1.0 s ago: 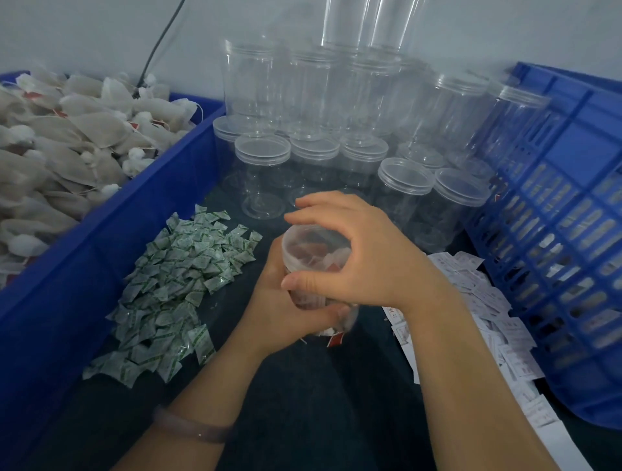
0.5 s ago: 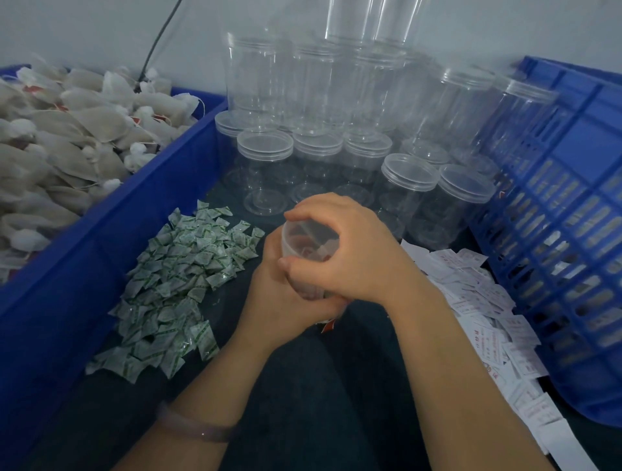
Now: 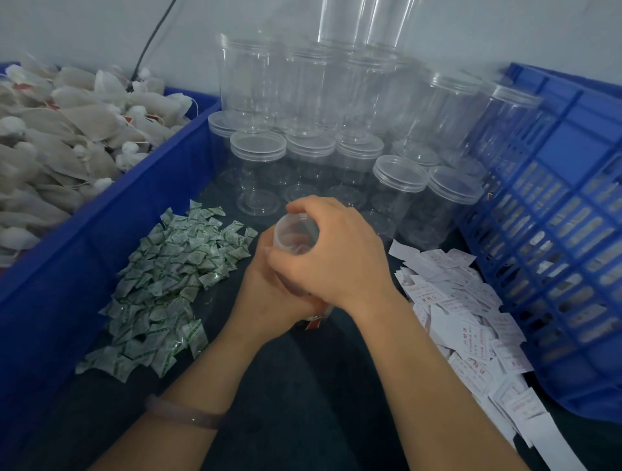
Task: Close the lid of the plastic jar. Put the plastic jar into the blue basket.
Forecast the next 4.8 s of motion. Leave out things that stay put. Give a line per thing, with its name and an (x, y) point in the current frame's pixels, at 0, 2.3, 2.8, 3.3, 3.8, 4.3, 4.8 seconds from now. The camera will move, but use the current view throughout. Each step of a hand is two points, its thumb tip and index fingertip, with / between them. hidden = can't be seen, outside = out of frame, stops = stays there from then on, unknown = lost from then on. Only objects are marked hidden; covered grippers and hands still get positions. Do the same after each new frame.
clear plastic jar with tea bags: (307, 276) outside outside (601, 122) (573, 126) (568, 124) (554, 100)
round clear plastic lid: (304, 235) outside outside outside (595, 98) (591, 97) (569, 79)
right hand: (264, 248)/(278, 205) outside outside outside/(609, 109) (613, 135)/(616, 130) outside/(606, 102) (610, 97)/(575, 102)

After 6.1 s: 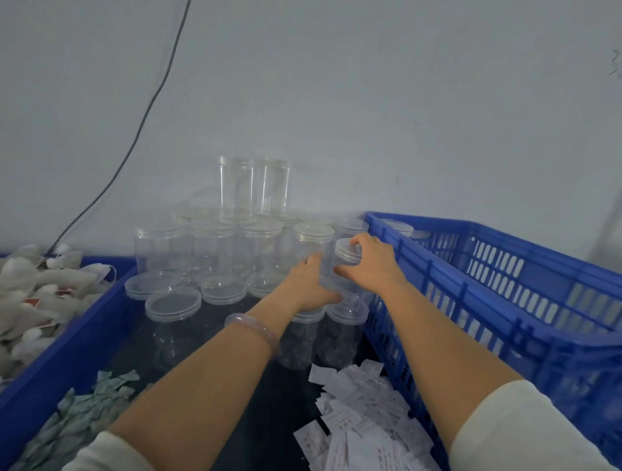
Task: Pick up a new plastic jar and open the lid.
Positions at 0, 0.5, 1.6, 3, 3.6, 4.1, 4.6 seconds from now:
clear plastic jar: (342, 275) (295, 326) (229, 437) (228, 448) (227, 446) stops
round clear plastic lid: (352, 250) (301, 281) (248, 395) (241, 390) (237, 389) (238, 386) (242, 385)
left hand: (340, 296)/(320, 252) (323, 325)/(287, 267) outside/(225, 388) outside/(221, 387) stops
right hand: (333, 266)/(350, 242) (268, 302)/(295, 262) (226, 417)/(254, 368) (229, 413)/(281, 351) (248, 400)/(266, 353) (256, 387)/(273, 353) (243, 404)/(275, 355)

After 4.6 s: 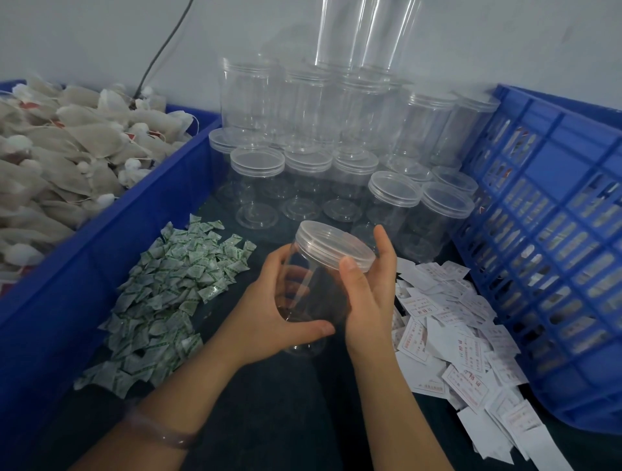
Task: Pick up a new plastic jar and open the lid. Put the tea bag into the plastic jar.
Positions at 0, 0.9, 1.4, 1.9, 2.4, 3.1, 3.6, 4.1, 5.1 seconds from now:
clear plastic jar: (319, 293) (311, 310) (301, 313) (300, 314) (311, 319) (300, 273) (270, 284) (193, 253) (207, 265)
round clear plastic lid: (335, 245) (335, 250) (332, 252) (341, 254) (378, 255) (331, 281) stops
left hand: (331, 335)/(307, 244) (313, 324)/(321, 275) (291, 304)/(326, 298) (278, 294)/(338, 312) (297, 308)/(337, 298) (298, 286)/(281, 238) (233, 182)/(242, 150) (105, 192)/(105, 194) (135, 125)/(151, 127)
right hand: (335, 263)/(370, 226) (351, 257)/(346, 231) (343, 258)/(346, 232) (361, 245)/(334, 240) (414, 246)/(361, 254) (342, 241)/(321, 249) (239, 326)/(282, 249) (143, 300)/(207, 207) (162, 317)/(231, 227)

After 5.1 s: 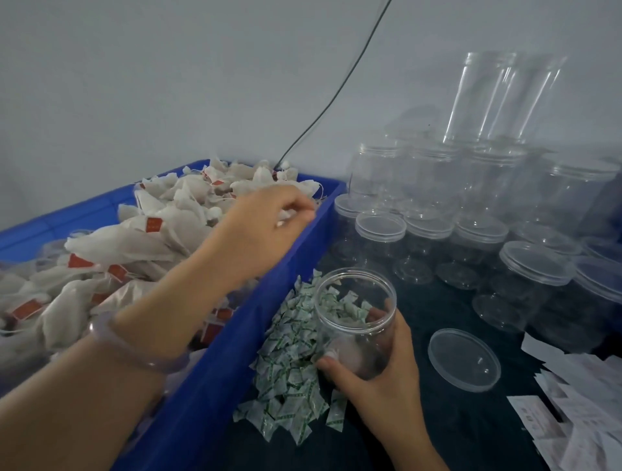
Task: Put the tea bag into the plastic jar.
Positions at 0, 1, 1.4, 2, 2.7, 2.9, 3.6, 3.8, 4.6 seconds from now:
clear plastic jar: (355, 330) (350, 332) (352, 330) (350, 329) (351, 330) (348, 331) (346, 331) stops
white tea bag: hidden (352, 311) (353, 331) (353, 331) (356, 341) (353, 342) (352, 343) (352, 344) hidden
white tea bag: hidden hidden hidden (247, 199) (346, 313) (343, 313) (343, 312) (344, 313) (339, 318)
white tea bag: hidden hidden hidden hidden hidden hidden (240, 266) (255, 226) (343, 353)
left hand: (313, 209)/(321, 209) (357, 287)/(375, 258) (217, 252)/(218, 244) (261, 186)/(273, 163) (286, 226)/(301, 221) (241, 266)/(244, 257) (232, 254)/(239, 260) (244, 206)/(248, 213) (301, 231)/(320, 234)
right hand: (315, 373)/(377, 296) (306, 376)/(362, 296) (315, 376)/(371, 298) (313, 378)/(366, 297) (312, 375)/(365, 297) (310, 376)/(362, 297) stops

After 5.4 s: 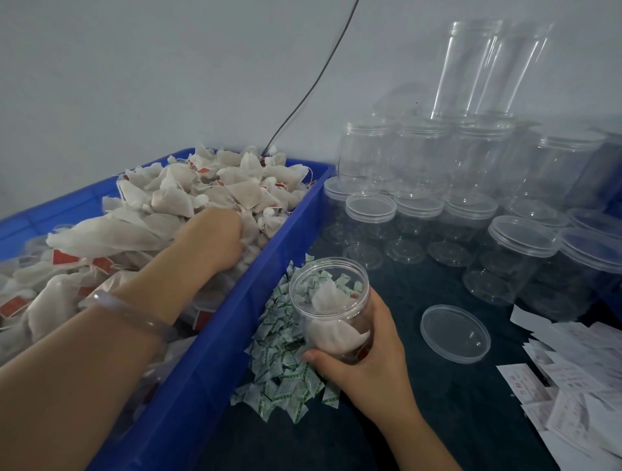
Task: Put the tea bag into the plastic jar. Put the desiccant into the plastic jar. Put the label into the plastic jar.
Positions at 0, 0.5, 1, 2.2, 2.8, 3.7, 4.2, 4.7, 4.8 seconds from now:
clear plastic jar: (333, 314) (332, 314) (337, 313) (453, 346) (461, 343) (449, 349) stops
round clear plastic lid: (455, 333) (455, 333) (455, 333) (455, 333) (455, 333) (455, 333) (455, 333) (458, 321) (458, 319)
white tea bag: (337, 333) (336, 334) (340, 338) (450, 372) (454, 370) (446, 375) stops
white tea bag: (243, 236) (289, 219) (337, 300) (453, 333) (461, 340) (439, 330) (440, 333) (433, 334) hidden
white paper label: hidden hidden hidden hidden hidden (589, 369) (588, 348) (462, 323) (445, 325)
left hand: (238, 238)/(233, 241) (299, 187)/(310, 204) (342, 280)/(355, 289) (364, 345)/(365, 336) (460, 297)/(468, 307) (401, 301)/(435, 302) (406, 303)/(436, 302) stops
right hand: (300, 363)/(351, 279) (299, 360)/(351, 282) (302, 358)/(352, 282) (410, 383)/(469, 315) (407, 382)/(469, 317) (521, 376)/(563, 367) (601, 352)/(589, 341) (470, 296)/(462, 310) (468, 294)/(458, 294)

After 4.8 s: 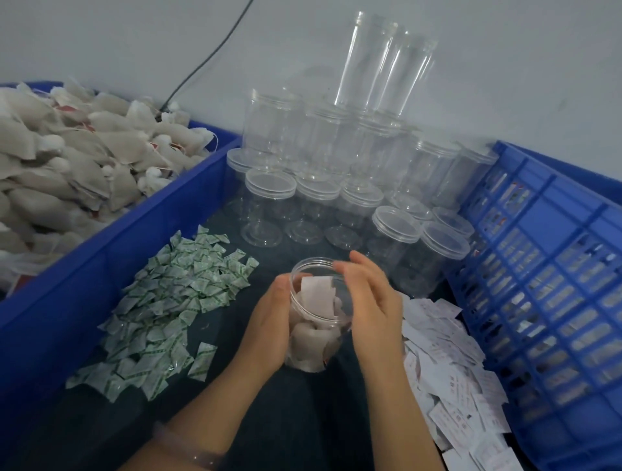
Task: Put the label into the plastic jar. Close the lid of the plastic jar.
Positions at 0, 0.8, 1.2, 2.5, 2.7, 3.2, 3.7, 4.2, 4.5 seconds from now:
clear plastic jar: (317, 319) (306, 307) (304, 306) (306, 306) (305, 307) (307, 311) stops
round clear plastic lid: (345, 291) (345, 273) (314, 277) (309, 270) (309, 271) (311, 276) stops
white tea bag: (313, 342) (302, 330) hidden hidden hidden hidden hidden hidden hidden
white paper label: (318, 296) (300, 284) (303, 285) (307, 285) stops
left hand: (281, 275)/(318, 279) (260, 268)/(296, 265) (270, 266)/(304, 271) (268, 260)/(312, 267) (270, 258)/(312, 266) (274, 261)/(315, 273) (275, 260)/(316, 267) stops
right hand: (340, 268)/(329, 266) (353, 289)/(367, 270) (301, 301)/(312, 276) (268, 300)/(276, 236) (270, 299)/(280, 234) (276, 306)/(279, 243) (276, 309)/(282, 241) (276, 307)/(277, 247) (274, 308)/(277, 251)

